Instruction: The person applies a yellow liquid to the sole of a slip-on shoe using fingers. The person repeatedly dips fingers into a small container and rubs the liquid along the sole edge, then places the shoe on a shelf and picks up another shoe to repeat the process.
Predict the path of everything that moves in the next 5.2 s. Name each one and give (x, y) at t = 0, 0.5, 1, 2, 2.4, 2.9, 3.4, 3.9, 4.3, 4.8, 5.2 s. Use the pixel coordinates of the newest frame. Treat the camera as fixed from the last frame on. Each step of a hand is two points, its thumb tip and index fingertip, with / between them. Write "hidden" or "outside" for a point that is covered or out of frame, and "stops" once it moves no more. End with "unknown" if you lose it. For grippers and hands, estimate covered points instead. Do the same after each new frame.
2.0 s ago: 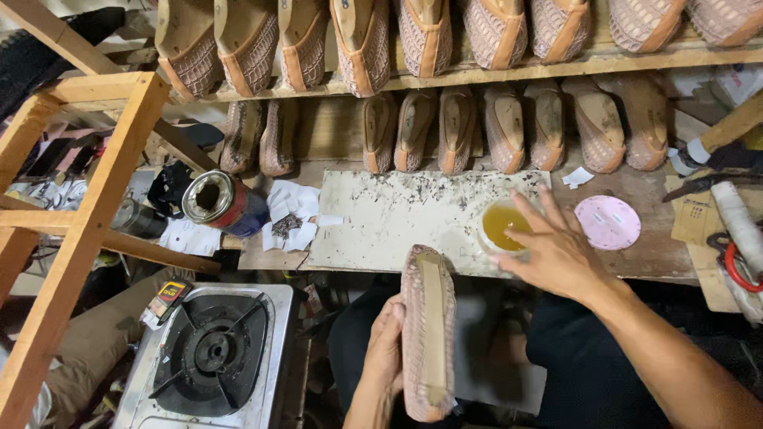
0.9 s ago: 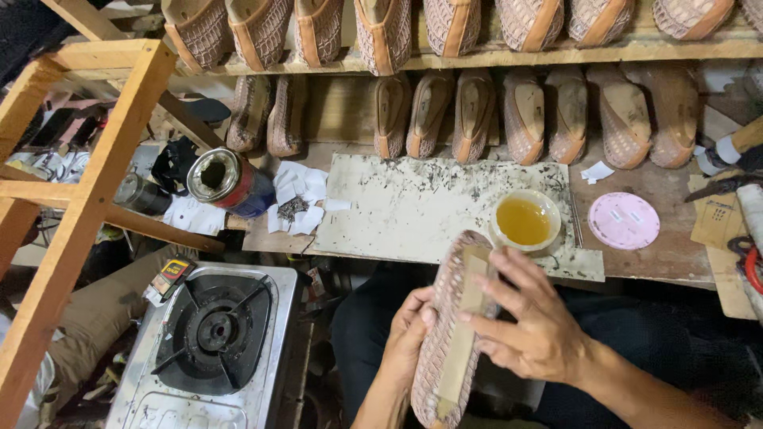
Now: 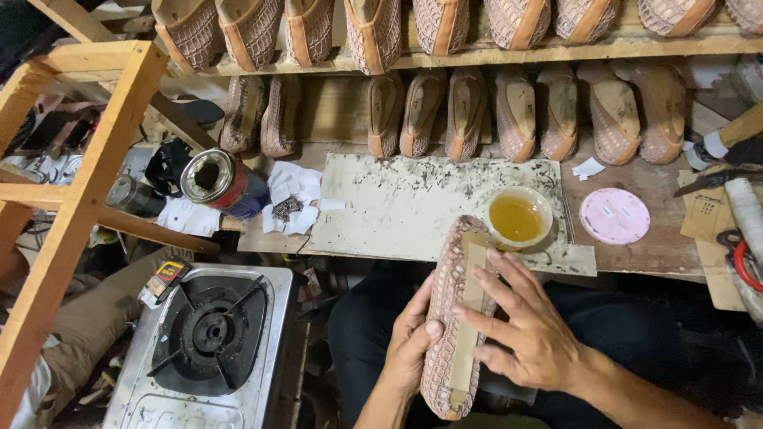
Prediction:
pink woven slip-on shoe: (459, 317) (458, 316) (440, 312) (454, 293) (439, 296) (445, 294) (459, 290) (459, 295) (458, 299) (450, 296) (447, 297)
left hand: (436, 323)/(442, 273) (436, 320)/(437, 273) (419, 315)/(420, 270) (431, 300)/(431, 256) (417, 301)/(420, 257) (421, 296)/(426, 255) (436, 292)/(441, 252) (436, 291)/(446, 258) (432, 290)/(454, 257) (424, 288)/(441, 256) (423, 298)/(424, 258)
right hand: (482, 339)/(465, 305) (470, 351)/(461, 326) (510, 257)/(524, 234) (468, 370)/(451, 335) (494, 280)/(499, 253) (515, 277)/(518, 283) (470, 389)/(449, 357) (468, 395)/(447, 369) (463, 401)/(447, 376) (468, 401)/(452, 376) (466, 405)/(444, 368)

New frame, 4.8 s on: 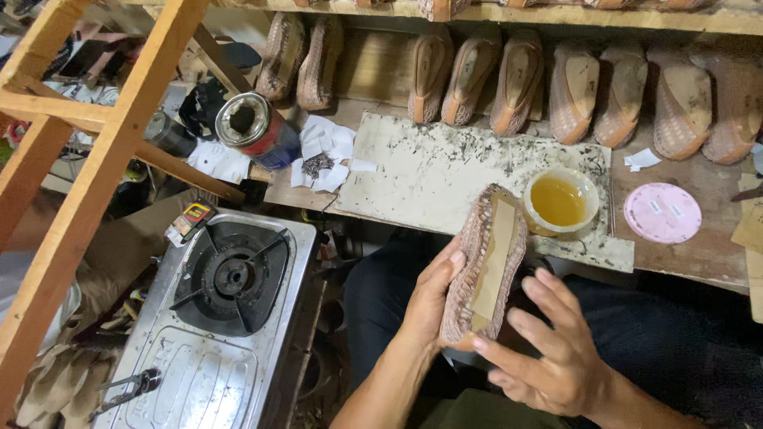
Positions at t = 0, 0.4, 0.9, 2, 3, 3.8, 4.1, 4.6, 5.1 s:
pink woven slip-on shoe: (485, 267) (481, 267) (476, 286) (504, 293) (470, 314) (492, 270) (488, 271) (488, 280) (487, 279)
left hand: (461, 256)/(480, 226) (458, 266)/(461, 227) (448, 278)/(459, 240) (515, 337)/(496, 250) (410, 293)/(466, 267) (460, 266)/(479, 232) (457, 263)/(476, 231) (457, 261)/(477, 239) (458, 273)/(471, 234)
right hand: (495, 370)/(482, 344) (495, 373)/(476, 335) (522, 280)/(515, 256) (523, 293)/(508, 249) (552, 228)/(564, 199) (475, 368)/(469, 308) (473, 358)/(467, 305) (485, 360)/(464, 333) (491, 365)/(475, 340)

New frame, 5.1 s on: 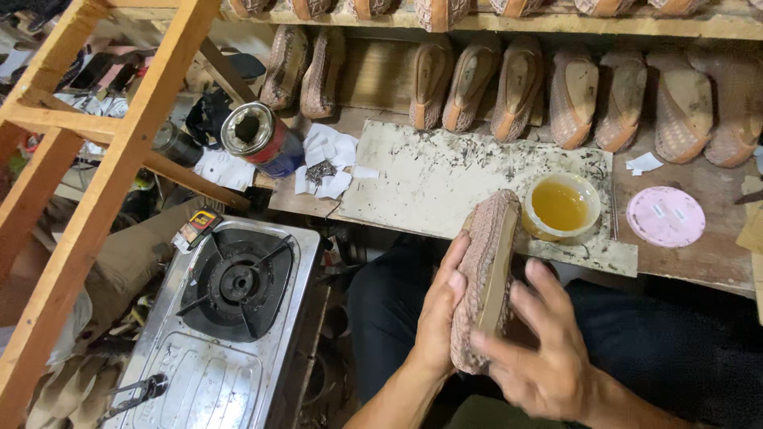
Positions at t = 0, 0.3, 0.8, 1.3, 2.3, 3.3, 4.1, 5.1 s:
pink woven slip-on shoe: (485, 281) (480, 284) (457, 300) (485, 283) (477, 285) (486, 279) (484, 291) (472, 288)
left hand: (455, 274)/(469, 236) (441, 284)/(460, 242) (425, 296)/(441, 249) (455, 268)/(469, 243) (438, 273)/(459, 243) (456, 269)/(468, 239) (453, 291)/(468, 253) (438, 263)/(464, 239)
right hand: (489, 366)/(472, 341) (508, 318)/(495, 295) (545, 244)/(561, 218) (485, 346)/(480, 290) (504, 312)/(491, 291) (481, 337)/(475, 290) (496, 313)/(481, 290) (520, 288)/(510, 256)

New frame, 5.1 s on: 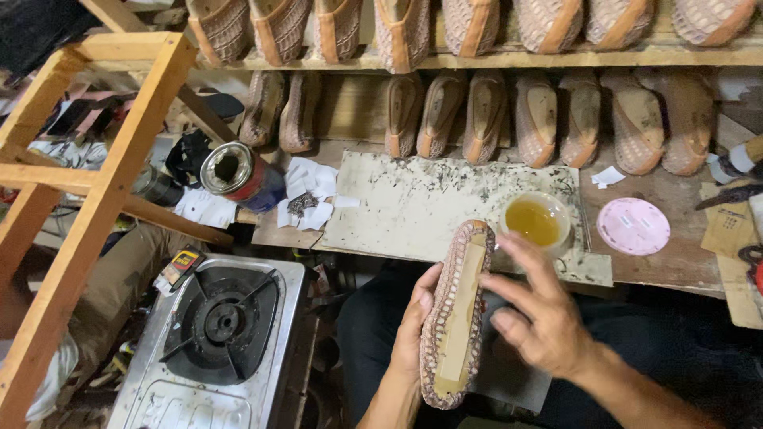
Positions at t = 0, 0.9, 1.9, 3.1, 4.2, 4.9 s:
pink woven slip-on shoe: (458, 315) (471, 324) (449, 320) (453, 322) (450, 327) (452, 311)
left hand: (422, 292)/(446, 266) (443, 311)/(458, 275) (419, 308)/(439, 272) (428, 311)/(441, 274) (420, 313)/(446, 279) (422, 293)/(442, 265)
right hand: (502, 312)/(490, 281) (495, 299)/(483, 270) (535, 257)/(525, 254) (493, 268)/(491, 251) (487, 285)/(473, 263) (462, 315)/(449, 289)

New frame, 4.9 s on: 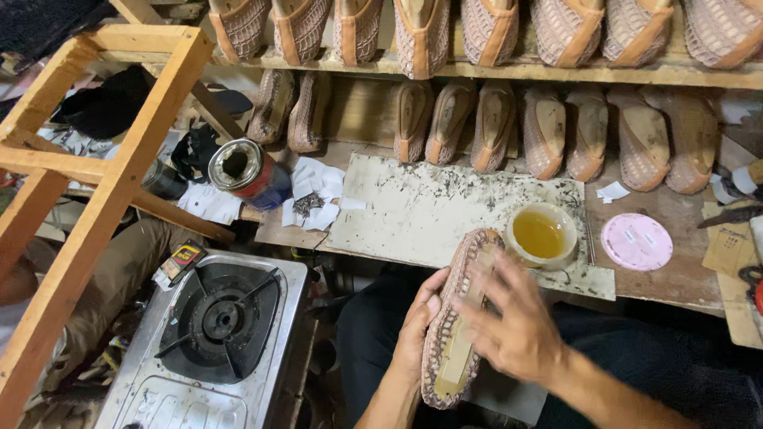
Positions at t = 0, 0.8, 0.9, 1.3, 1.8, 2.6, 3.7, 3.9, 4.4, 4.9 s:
pink woven slip-on shoe: (460, 318) (437, 320) (439, 319) (470, 328) (454, 320) (464, 314) (462, 308) (461, 306) (445, 289) (456, 306)
left hand: (432, 299)/(451, 272) (403, 300)/(430, 271) (404, 300)/(433, 272) (433, 311)/(463, 280) (420, 300)/(447, 274) (429, 298)/(452, 271) (428, 289)/(445, 267) (430, 287)/(446, 267) (412, 288)/(413, 250) (335, 301)/(392, 275)
right hand: (471, 323)/(459, 296) (531, 262)/(543, 240) (537, 257)/(549, 246) (504, 301)/(494, 268) (467, 386)/(451, 354) (490, 360)/(476, 334) (467, 395)/(451, 364) (462, 401)/(445, 369) (511, 348)/(495, 302) (532, 343)/(544, 278)

